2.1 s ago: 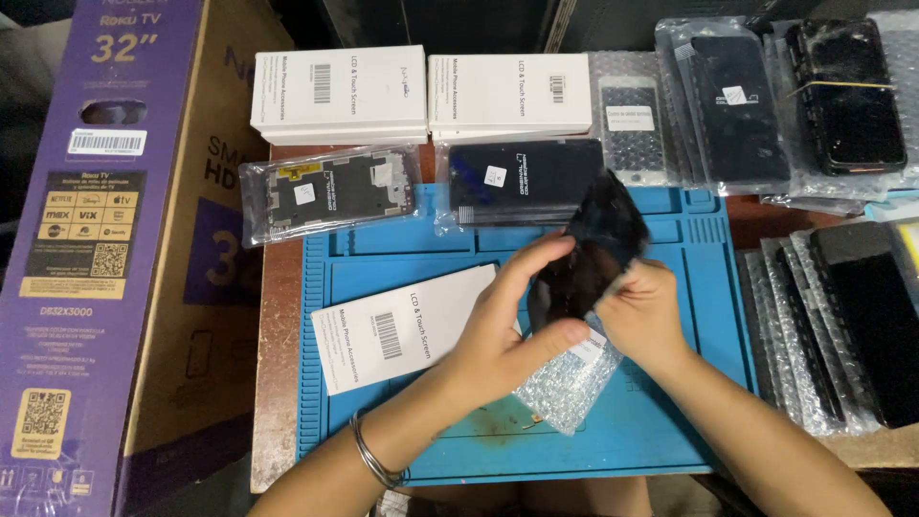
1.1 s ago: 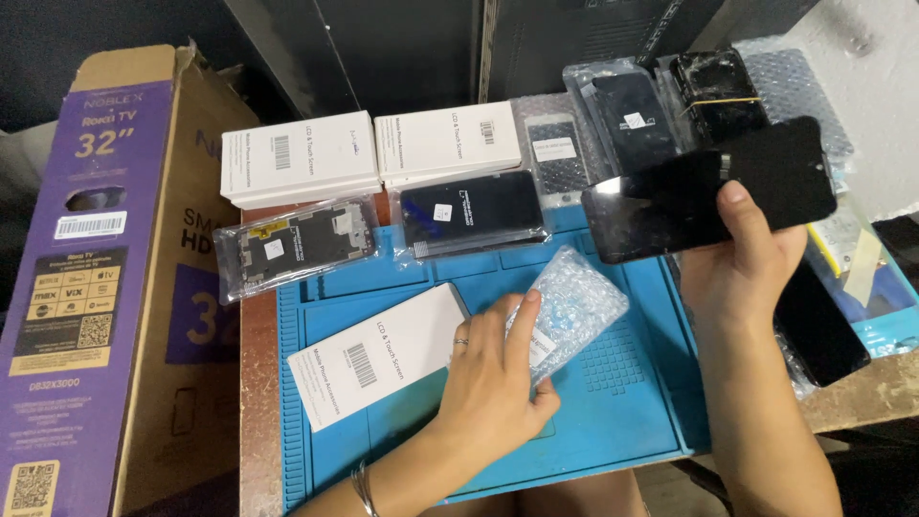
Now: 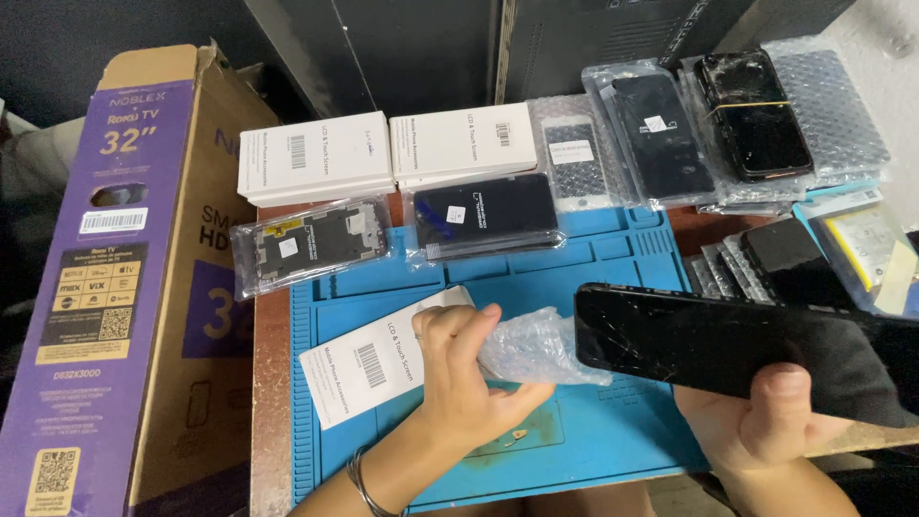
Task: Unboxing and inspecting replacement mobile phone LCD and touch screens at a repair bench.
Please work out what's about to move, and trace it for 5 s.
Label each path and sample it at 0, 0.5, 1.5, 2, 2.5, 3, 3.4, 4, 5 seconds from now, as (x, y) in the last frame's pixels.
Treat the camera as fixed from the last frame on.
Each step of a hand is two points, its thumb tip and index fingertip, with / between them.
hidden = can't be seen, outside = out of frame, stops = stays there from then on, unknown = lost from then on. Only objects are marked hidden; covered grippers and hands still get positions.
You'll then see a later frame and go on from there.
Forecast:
black phone screen: (754, 353) (660, 343) hidden hidden hidden hidden hidden hidden hidden
bubble wrap sleeve with white label: (524, 349) (517, 344) (489, 329) (503, 338) (502, 344) (511, 344) (596, 250) (672, 367) (604, 282)
white LCD box with large barcode: (385, 358) (385, 358) (385, 358) (385, 358) (385, 358) (385, 358) (398, 349) (495, 363) (491, 336)
left hand: (542, 363)/(495, 314) (565, 364)/(500, 294) (548, 362)/(488, 277) (550, 369)/(497, 283) (552, 371)/(496, 283) (555, 378)/(503, 291) (421, 411)/(369, 306) (458, 436)/(482, 337) (499, 374)/(451, 293)
right hand: (811, 354)/(736, 241) (623, 369)/(679, 304) outside/(550, 349) unknown

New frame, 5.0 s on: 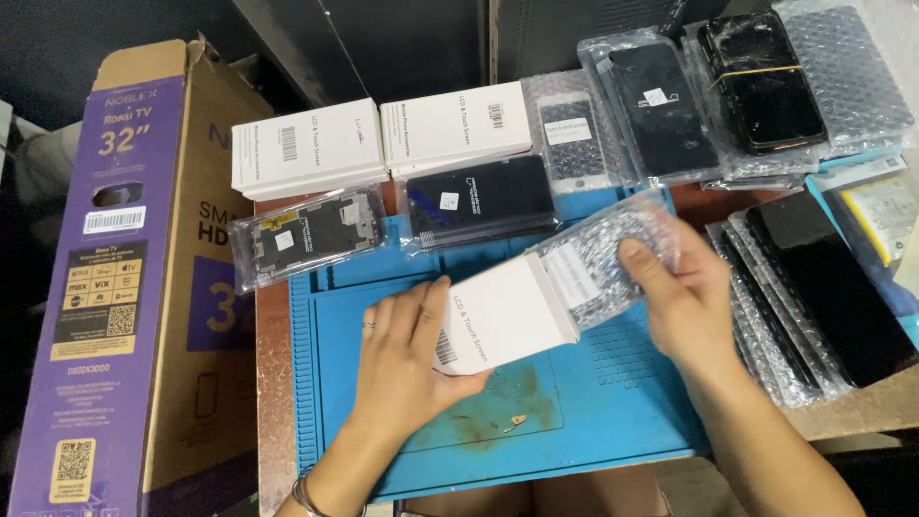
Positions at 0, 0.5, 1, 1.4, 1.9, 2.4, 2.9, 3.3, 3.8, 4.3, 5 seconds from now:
bubble wrap sleeve with white label: (592, 267) (554, 258) hidden hidden hidden hidden hidden hidden hidden hidden hidden
white LCD box with large barcode: (481, 325) (488, 307) (478, 336) (506, 403) (481, 411) (460, 371) (517, 301) (494, 274) (491, 283) (492, 276) (490, 270)
left hand: (492, 362)/(440, 283) (506, 348)/(432, 285) (507, 370)/(432, 300) (494, 468)/(478, 476) (483, 505)/(486, 491) (464, 412)/(451, 377) (492, 365)/(467, 278) (506, 395)/(449, 288) (505, 409)/(474, 305) (504, 395)/(478, 326) (503, 394)/(476, 329)
right hand: (635, 245)/(638, 209) (541, 350)/(549, 266) (541, 374)/(521, 335) (584, 443)/(583, 430) (596, 495)/(571, 456) (553, 400)/(548, 364) (594, 266)/(602, 212) (563, 307)/(566, 234) (563, 320)/(565, 247) (562, 312)/(567, 240) (564, 302)/(567, 236)

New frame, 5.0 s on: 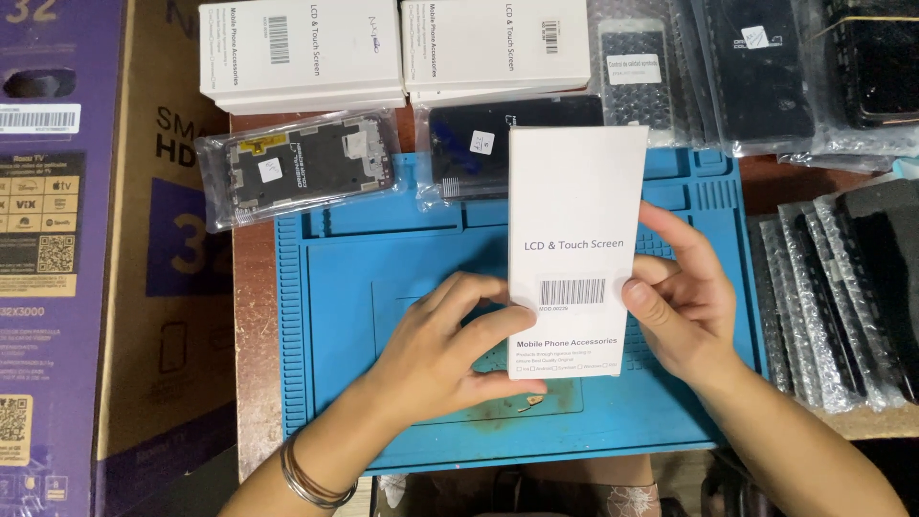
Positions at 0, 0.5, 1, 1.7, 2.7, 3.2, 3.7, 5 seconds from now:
white LCD box with large barcode: (573, 251) (574, 248) (580, 240) (349, 357) (292, 343) stops
white LCD box with small barcode: (497, 40) (497, 40) (497, 40) (497, 40) (497, 40) (497, 40) (497, 40) (539, 233)
left hand: (544, 389)/(524, 315) (544, 385)/(525, 318) (536, 370)/(528, 336) (336, 473)/(290, 359) (350, 390)/(222, 349) (542, 473)/(550, 398) outside (562, 289)/(643, 198)
right hand: (634, 291)/(645, 207) (635, 287)/(644, 206) (635, 283)/(653, 205) (572, 329)/(559, 279) (572, 305)/(559, 276) (576, 288)/(566, 272) (581, 267)/(573, 249) (650, 236)/(635, 214)

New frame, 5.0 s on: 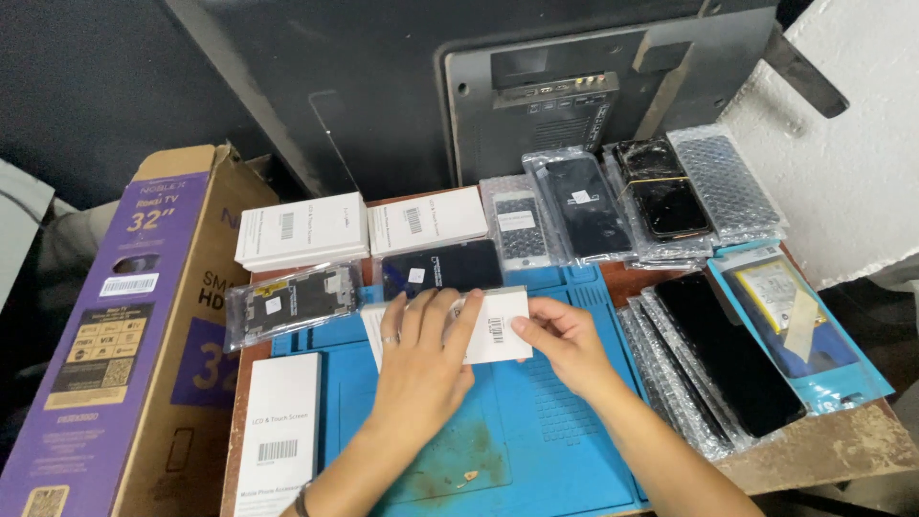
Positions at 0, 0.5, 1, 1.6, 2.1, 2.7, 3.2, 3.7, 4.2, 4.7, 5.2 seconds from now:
white LCD box with small barcode: (448, 330) (445, 353) (446, 353) (443, 362) (443, 356) (468, 329) (475, 323) (464, 336) (453, 321) (438, 344) (428, 345)
left hand: (458, 363)/(475, 295) (456, 378)/(456, 321) (460, 380)/(463, 321) (457, 383)/(463, 339) (459, 402)/(420, 325) (447, 387)/(399, 300) (445, 371)/(405, 308) (437, 379)/(388, 316) (424, 364)/(356, 294) (369, 324)/(379, 356) (325, 321)/(376, 312)
right hand: (516, 324)/(507, 311) (505, 332)/(506, 318) (510, 335)/(520, 315) (518, 350)/(538, 343) (501, 347)/(511, 305) (520, 318)/(533, 300) (577, 302)/(556, 290) (539, 320)/(535, 294) (528, 329)/(530, 284) (515, 335)/(525, 282) (508, 342)/(504, 327)

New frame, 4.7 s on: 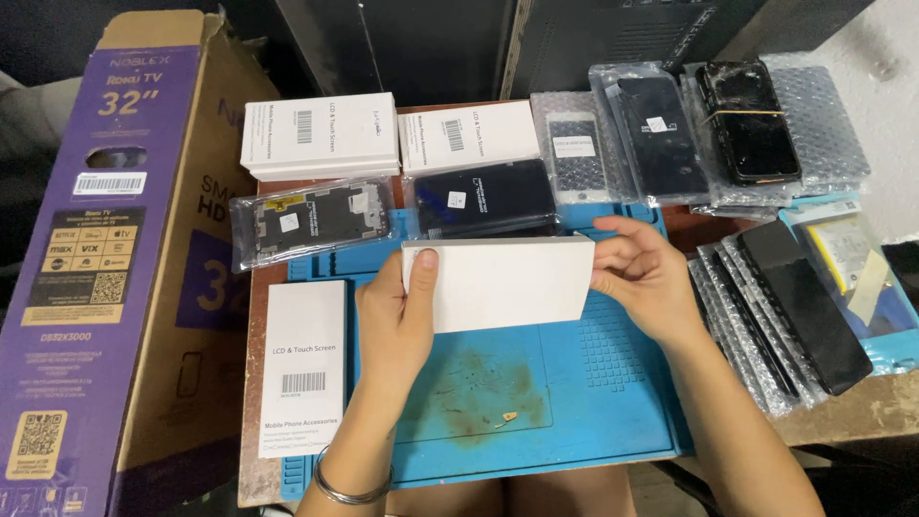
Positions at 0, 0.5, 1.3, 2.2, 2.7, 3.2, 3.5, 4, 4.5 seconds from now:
white LCD box with small barcode: (498, 284) (496, 285) (488, 284) (473, 277) (496, 274) (412, 272) (403, 276) (442, 282) (450, 334)
bubble wrap sleeve: hidden hidden (593, 269) (587, 266) (605, 251) (599, 237) (582, 243) (597, 277) (574, 490)
left hand: (426, 257)/(430, 294) (382, 251)/(435, 242) (398, 252)/(406, 244) (371, 244)/(380, 242) (414, 254)/(413, 260) (288, 256)/(308, 268) (311, 254)/(318, 276) (409, 306)/(391, 290) (446, 450)/(451, 424)
right hand: (580, 279)/(596, 220) (575, 287)/(572, 270) (588, 277)/(589, 278) (597, 260)/(596, 268) (596, 245)/(598, 247) (672, 213)/(666, 226) (662, 223)/(667, 223) (696, 276)/(699, 260) outside

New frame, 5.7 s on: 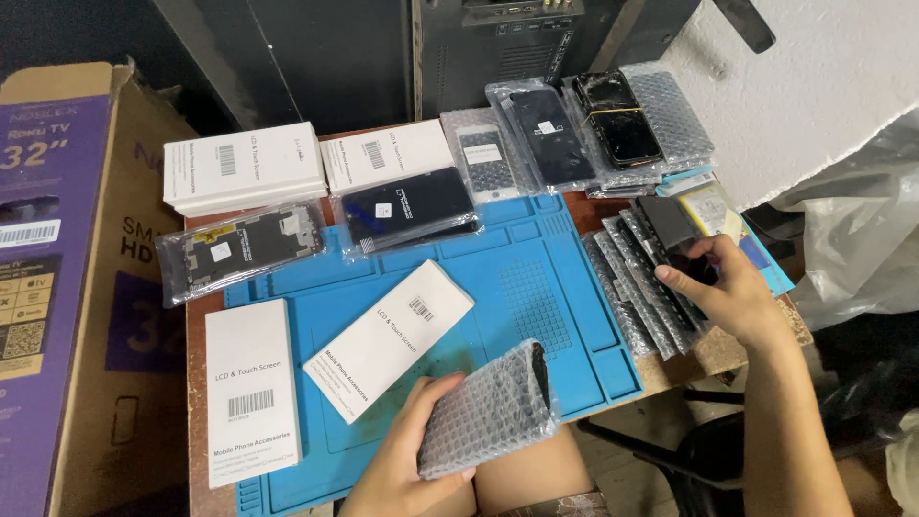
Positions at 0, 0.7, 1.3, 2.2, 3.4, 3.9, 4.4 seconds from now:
bubble wrap sleeve: (488, 412) (605, 255) (636, 248) (483, 250) (431, 263) (429, 264) (394, 264)
black phone screen: (495, 408) hidden hidden (483, 250) (431, 263) (433, 264) (486, 239)
left hand: (477, 459)/(468, 380) (650, 309)/(621, 280) (687, 296)/(651, 269) (437, 301)/(433, 271) (356, 271)/(345, 244) (344, 271)/(333, 259) (309, 271)/(308, 266)
right hand: (665, 274)/(689, 261) (653, 287)/(670, 226) (674, 291)/(684, 221) (516, 237)/(500, 210) (502, 257)/(509, 237) (503, 259)/(512, 233) (572, 213)/(533, 202)

